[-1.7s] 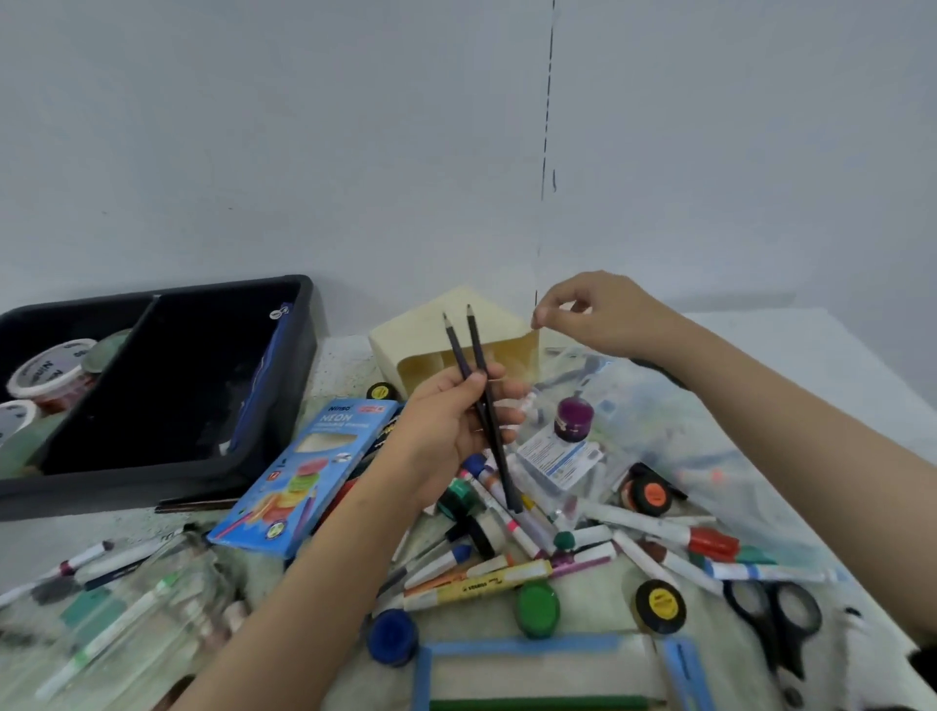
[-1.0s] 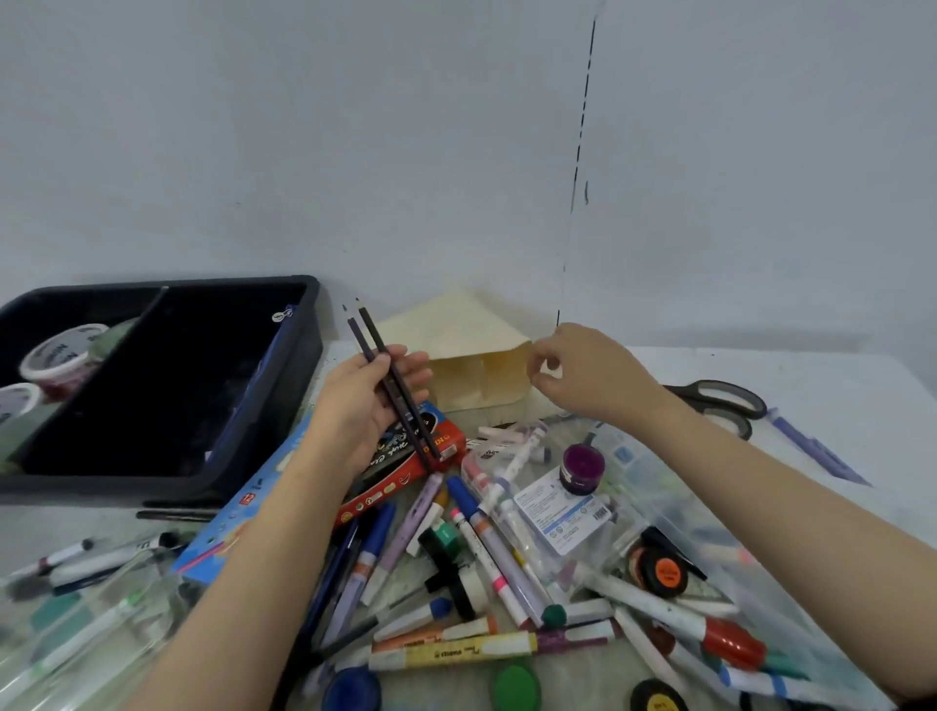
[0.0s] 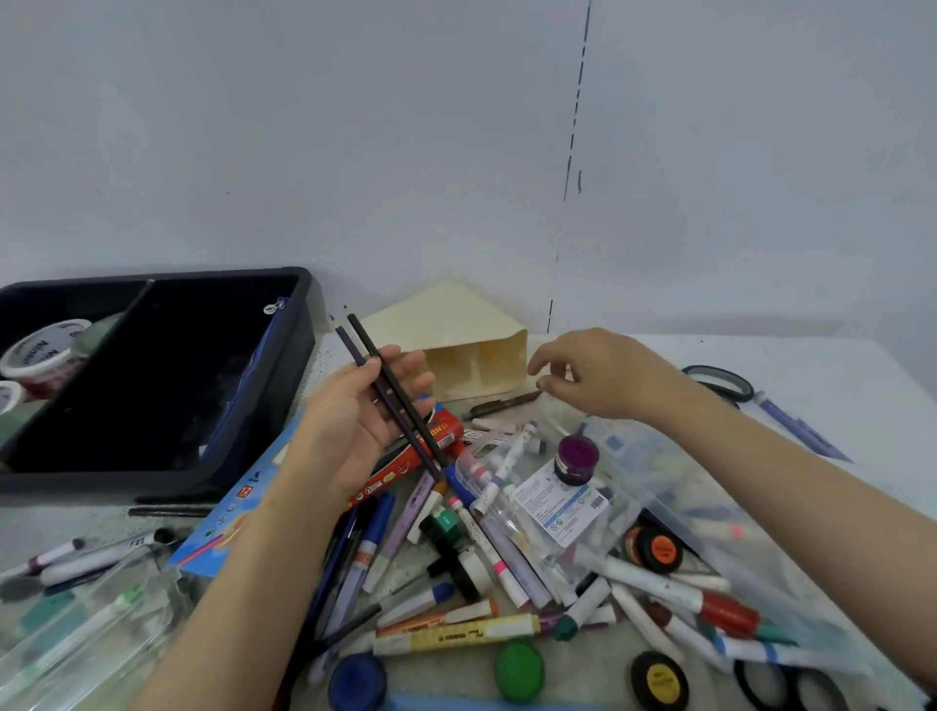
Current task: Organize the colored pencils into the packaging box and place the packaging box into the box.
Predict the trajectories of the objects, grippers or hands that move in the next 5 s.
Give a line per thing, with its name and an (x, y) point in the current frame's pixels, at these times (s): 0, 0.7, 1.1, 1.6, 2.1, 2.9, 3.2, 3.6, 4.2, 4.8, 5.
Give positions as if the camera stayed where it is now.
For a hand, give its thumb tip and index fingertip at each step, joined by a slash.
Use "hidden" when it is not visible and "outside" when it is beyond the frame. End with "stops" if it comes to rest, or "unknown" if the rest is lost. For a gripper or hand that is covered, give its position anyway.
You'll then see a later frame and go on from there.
bunch of dark colored pencils: (391, 396) (437, 489) (443, 491) (439, 499) (429, 523) (404, 599) (371, 644) (258, 676) (53, 691) outside outside
large translucent plastic case: (695, 528) (732, 452) (731, 385) (670, 389) (686, 372) stops
left hand: (376, 358)/(403, 352) (440, 426)/(462, 411) (449, 442)/(479, 424) (442, 454)/(472, 432) (430, 478)/(463, 454) (399, 550)/(424, 517) (360, 593)/(383, 554) (251, 621)/(273, 576) (49, 632)/(74, 590) outside outside
right hand: (536, 374)/(525, 373) (693, 459)/(700, 346) (722, 430)/(693, 320) (691, 432)/(630, 372) (671, 570)/(661, 553) (690, 616)/(647, 598) (596, 614)/(540, 567) (527, 578)/(513, 557) (288, 667)/(256, 618) (228, 672)/(253, 653) outside/(117, 669)

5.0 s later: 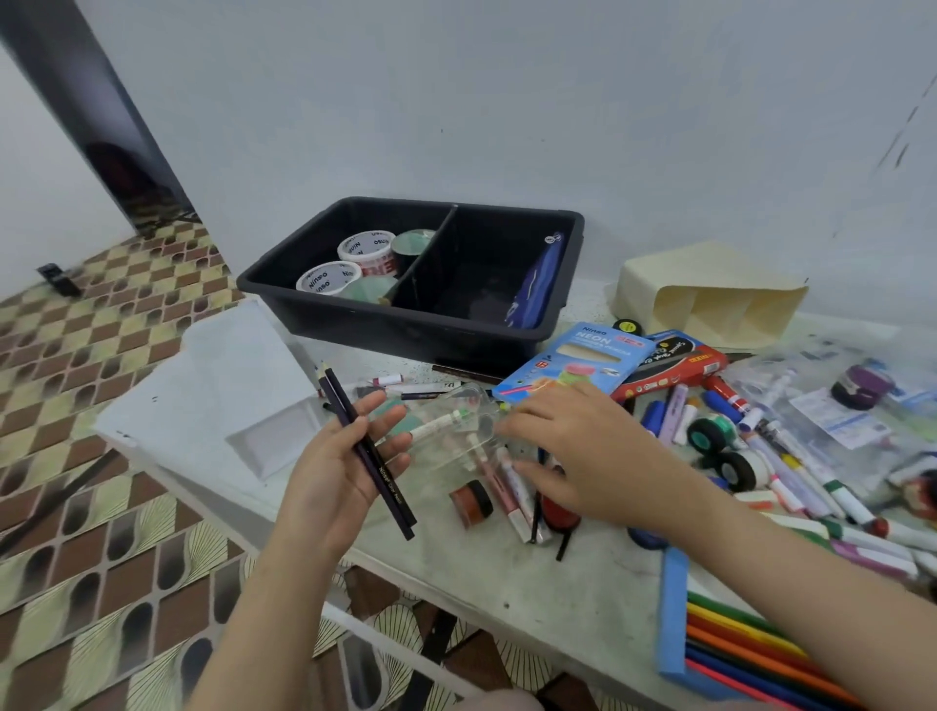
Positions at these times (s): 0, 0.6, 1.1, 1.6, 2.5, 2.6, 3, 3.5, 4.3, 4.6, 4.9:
bunch of dark colored pencils: (367, 452) (313, 447) (386, 419) (376, 441) (383, 452) (387, 443) (392, 441) (402, 428) (392, 435) (393, 437) (431, 434)
dark blue colored pencil: hidden hidden hidden hidden (427, 386) (413, 411) (384, 425) (398, 414) (410, 428) (412, 429) (448, 422)
brown colored pencil: (466, 374) (466, 374) (466, 374) (466, 374) (466, 374) (466, 374) (466, 374) (466, 374) (432, 366) (462, 372) (480, 434)
clear plastic box half: (442, 428) (439, 402) (620, 325) (634, 335) stops
left hand: (367, 418)/(390, 394) (314, 414)/(339, 389) (383, 388)/(406, 369) (372, 407)/(396, 390) (386, 411)/(412, 399) (384, 402)/(411, 390) (377, 404)/(396, 391) (400, 399)/(409, 382) (398, 412)/(408, 385) (403, 412)/(418, 390) (439, 401)/(458, 381)
right hand: (511, 461)/(498, 437) (487, 424)/(444, 369) (636, 383)/(665, 344) (473, 383)/(475, 393) (422, 387)/(418, 384) (421, 409)/(414, 411) (447, 376)/(447, 378) (412, 411)/(433, 427) (463, 364)/(459, 368) (444, 369)/(448, 366) (479, 430)/(466, 426)

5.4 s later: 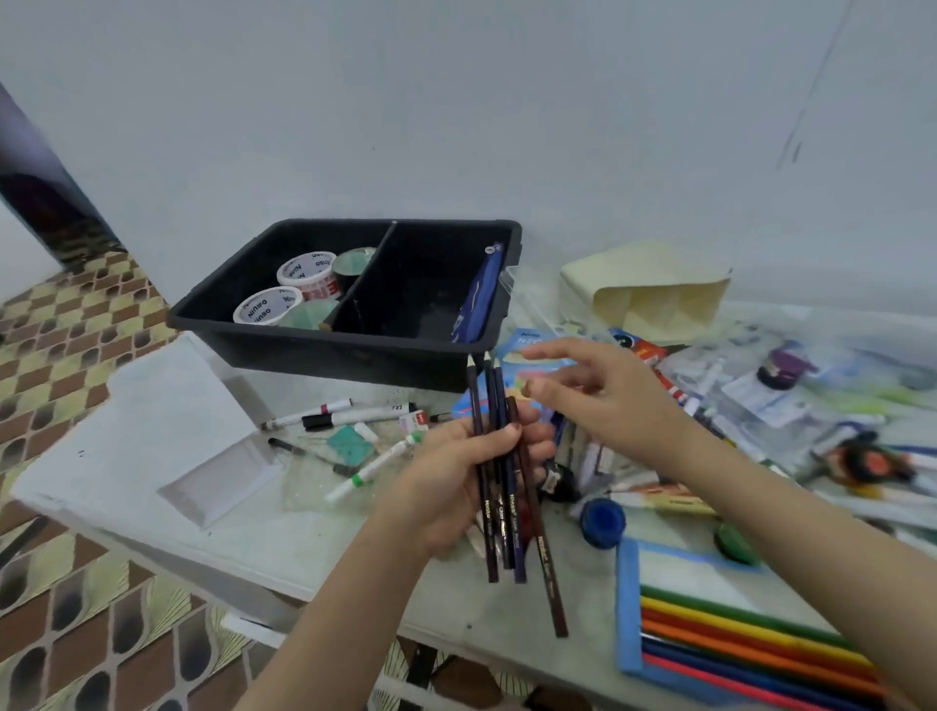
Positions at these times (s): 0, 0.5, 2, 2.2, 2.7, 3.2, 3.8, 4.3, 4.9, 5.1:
bunch of dark colored pencils: (490, 469) (679, 526) (902, 592) (908, 611) (928, 629) (933, 643) (827, 634) (840, 625) (827, 630) (827, 630)
dark blue colored pencil: (509, 476) (688, 535) (870, 596) (875, 612) (891, 624) (894, 636) hidden hidden hidden hidden
brown colored pencil: (537, 520) (726, 560) (905, 621) (908, 637) (926, 653) (925, 663) (815, 657) (827, 641) (811, 649) hidden
blue inner tray of colored pencils: (747, 633) (747, 633) (726, 633) (730, 640) (748, 651) (750, 647) (734, 640) (736, 639) (745, 642) (747, 643)
left hand: (521, 433)/(546, 418) (728, 501)/(768, 495) (721, 636)/(653, 560) (741, 664)/(667, 561) outside/(701, 568) (750, 695)/(724, 584) (752, 700)/(726, 585) (749, 697)/(726, 585) (749, 695)/(716, 579) (752, 697)/(724, 588)
right hand: (527, 385)/(515, 356) (709, 416)/(698, 362) outside outside outside outside (872, 701)/(904, 566) (923, 672)/(909, 585) outside/(928, 601) outside/(910, 593)

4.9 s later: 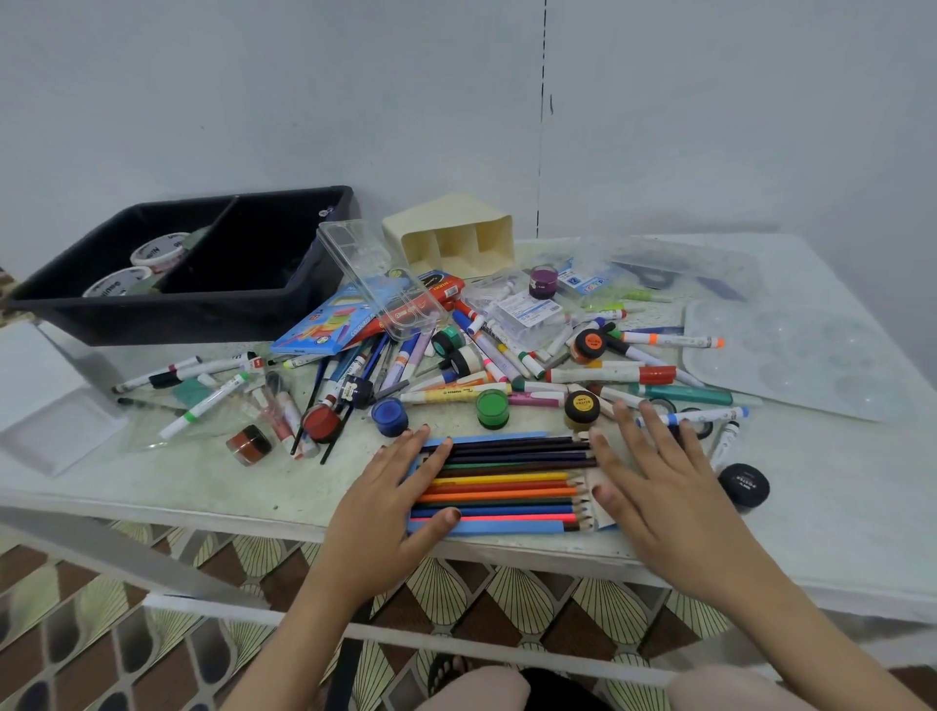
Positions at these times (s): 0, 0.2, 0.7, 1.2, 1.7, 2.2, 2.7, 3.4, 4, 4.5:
blue inner tray of colored pencils: (502, 488) (503, 489) (499, 486) (491, 483) (491, 487) (485, 480) (470, 479) (464, 479) (455, 477) (441, 481)
blue neon colored pencil box: (340, 317) (340, 317) (340, 317) (340, 317) (340, 317) (340, 317) (343, 318) (331, 349) (293, 464) (303, 461)
left hand: (454, 504)/(448, 434) (455, 504)/(455, 439) (456, 502)/(445, 434) (459, 504)/(450, 431) (448, 496)/(450, 431) (448, 492)/(451, 434) (334, 354)/(310, 321) (282, 404)/(291, 335) (206, 526)/(248, 448) (215, 521)/(254, 450)
right hand: (605, 480)/(590, 423) (592, 481)/(577, 419) (580, 480)/(569, 413) (576, 483)/(560, 467) (535, 544)/(533, 468) (504, 518)/(495, 430) (486, 518)/(472, 439) (471, 515)/(476, 447) (461, 520)/(475, 449) (436, 524)/(452, 455)

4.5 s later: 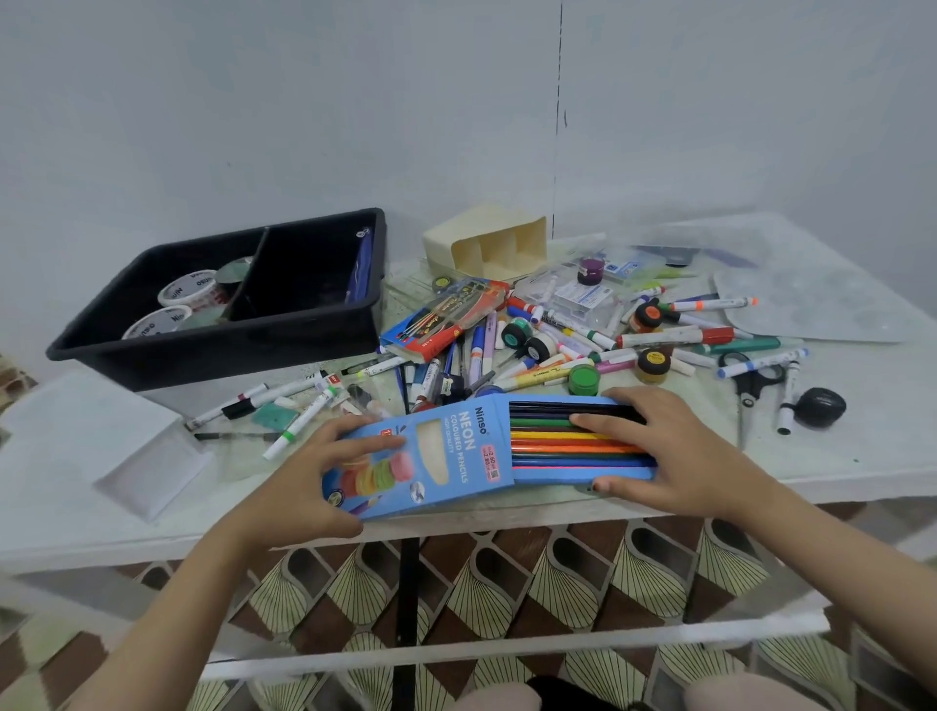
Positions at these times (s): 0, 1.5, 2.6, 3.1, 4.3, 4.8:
blue inner tray of colored pencils: (578, 441) (632, 462) (637, 452) (643, 462) hidden hidden
blue neon colored pencil box: (422, 456) (522, 472) (530, 457) (542, 460) (526, 417) (502, 397)
left hand: (365, 520)/(404, 440) (474, 530)/(501, 450) (498, 514)/(505, 446) (501, 510)/(511, 441) (498, 483)/(481, 415) (490, 468)/(462, 399)
right hand: (593, 475)/(574, 420) (615, 509)/(597, 419) (681, 481)/(659, 433) (636, 515)/(609, 442) (602, 445)/(632, 363) (536, 407)/(524, 387)

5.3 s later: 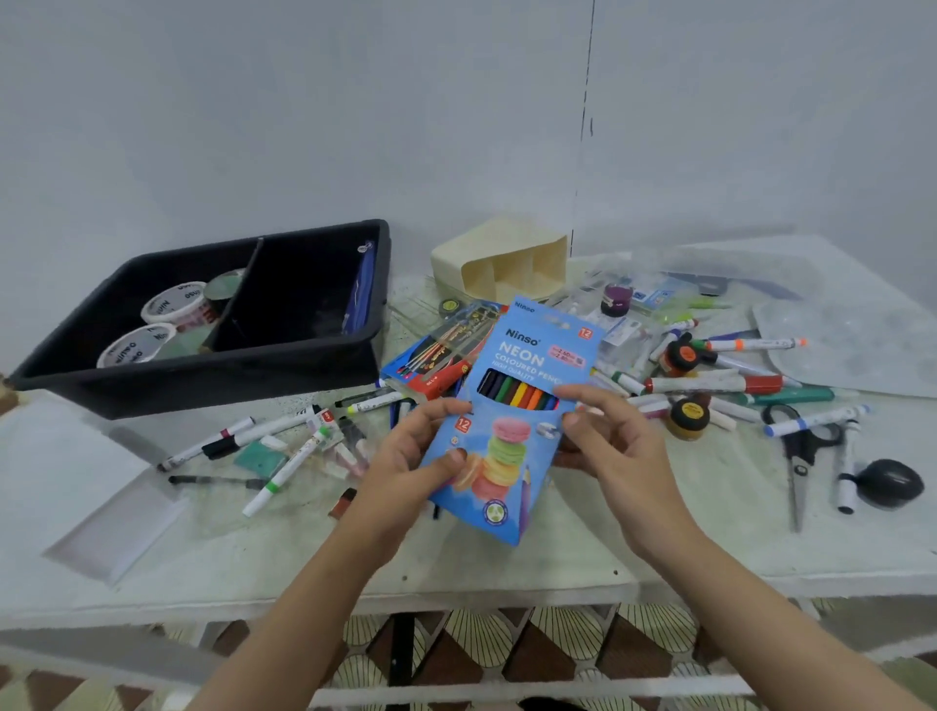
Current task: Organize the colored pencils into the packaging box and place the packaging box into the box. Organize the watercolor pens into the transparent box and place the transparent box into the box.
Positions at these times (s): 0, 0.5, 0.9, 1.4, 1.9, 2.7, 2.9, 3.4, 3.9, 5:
blue neon colored pencil box: (512, 419) (459, 334) (358, 261) (300, 315) stops
shallow clear plastic tray: (271, 491) (271, 491) (271, 491) (271, 491) (271, 491) (271, 491) (271, 491) (272, 386) (291, 319) (589, 370)
left hand: (467, 454)/(469, 412) (397, 370)/(407, 339) (240, 337)/(239, 300) (219, 351)/(235, 298) (207, 355)/(230, 295) (206, 358)/(231, 301) (208, 357)/(231, 303) (236, 367)/(244, 325) (195, 314)/(282, 304) (540, 407)/(549, 361)
right hand: (564, 414)/(554, 395) (494, 340)/(496, 314) (387, 262)/(384, 241) (310, 310)/(313, 290) (315, 345)/(321, 336) (274, 348)/(272, 352) (335, 415)/(313, 402) (344, 367)/(320, 355) (395, 316)/(380, 313) (684, 349)/(675, 326)

